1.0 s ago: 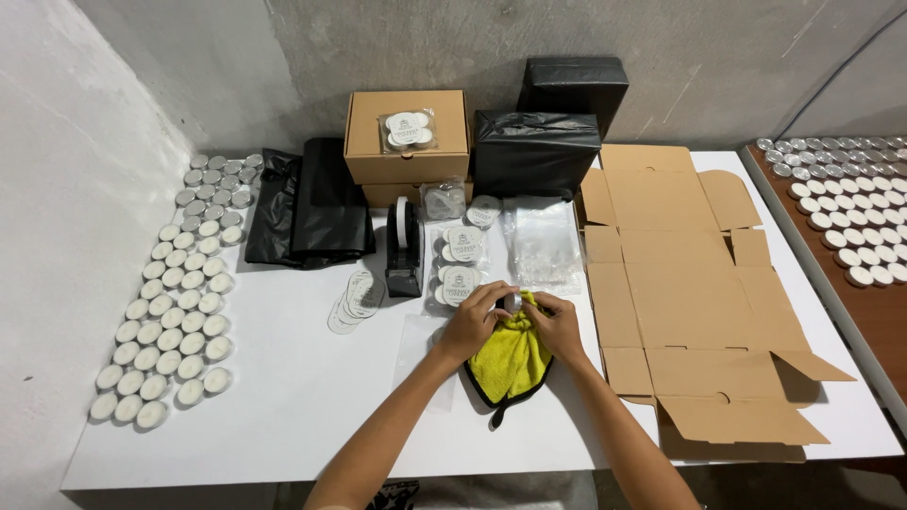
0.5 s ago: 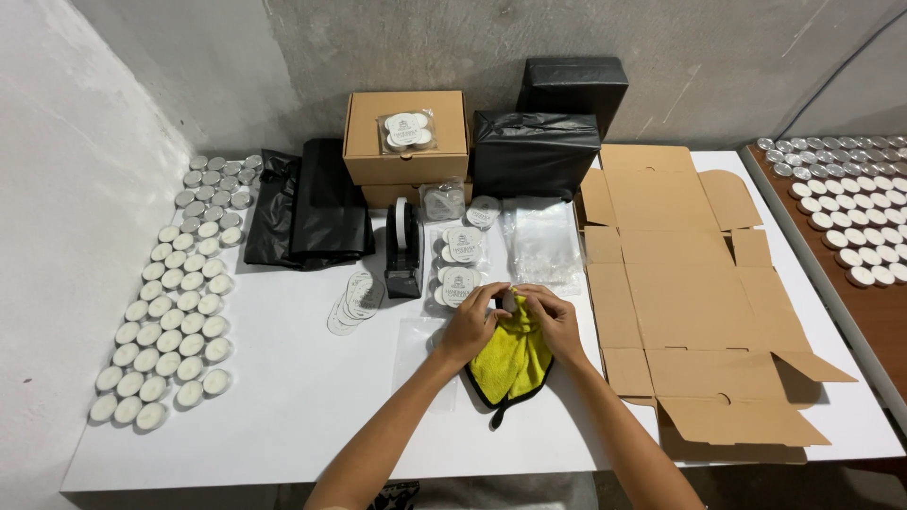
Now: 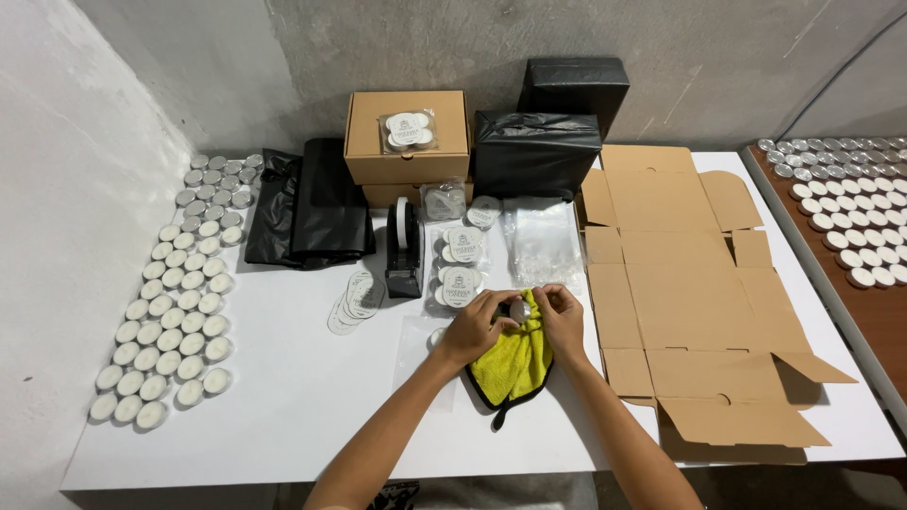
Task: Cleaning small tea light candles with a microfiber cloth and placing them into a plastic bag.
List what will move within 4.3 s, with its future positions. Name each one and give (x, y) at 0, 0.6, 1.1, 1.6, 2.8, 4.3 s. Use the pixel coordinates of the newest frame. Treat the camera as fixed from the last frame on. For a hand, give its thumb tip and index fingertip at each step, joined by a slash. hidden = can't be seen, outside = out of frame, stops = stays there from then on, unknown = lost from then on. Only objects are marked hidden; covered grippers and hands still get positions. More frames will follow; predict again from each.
white tea light candle: (517, 309) (504, 298) (506, 300) (505, 298) (504, 299) (493, 316)
left hand: (513, 315)/(520, 292) (503, 305)/(503, 276) (502, 310)/(505, 280) (501, 306)/(505, 278) (508, 301)/(506, 284) (445, 354)/(443, 335)
right hand: (533, 287)/(533, 290) (517, 307)/(510, 282) (524, 297)/(516, 284) (515, 309)/(516, 283) (513, 311)/(511, 280) (495, 325)/(495, 300)

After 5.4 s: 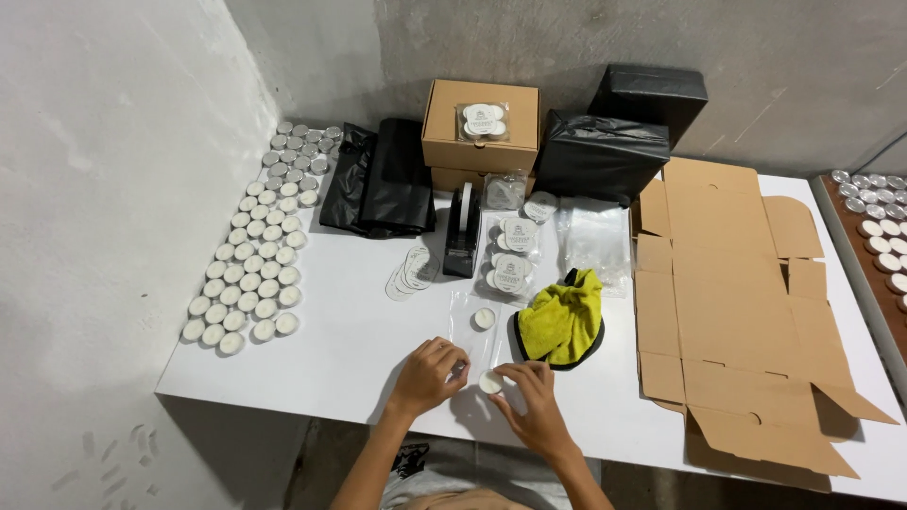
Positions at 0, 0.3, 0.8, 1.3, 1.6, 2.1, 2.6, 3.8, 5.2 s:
white tea light candle: (490, 382) (487, 371) (484, 364) (482, 359) (480, 350) (473, 342) (457, 305) stops
clear plastic bag: (473, 344) (473, 340) (473, 337) (472, 333) (471, 331) (471, 331) (471, 330) (465, 334) (462, 329)
left hand: (466, 366)/(464, 364) (467, 359)/(465, 356) (468, 357)/(466, 348) (472, 358)/(469, 353) (461, 361)/(464, 359) (457, 362)/(460, 357) (456, 361)/(459, 358) (460, 353)/(457, 328) (333, 322)/(323, 305)
right hand: (488, 397)/(495, 368) (482, 384)/(492, 361) (483, 376)/(491, 357) (480, 373)/(492, 354) (483, 364)/(489, 353) (467, 379)/(476, 353) (467, 379)/(473, 349) (488, 357)/(478, 332) (464, 359)/(470, 318)

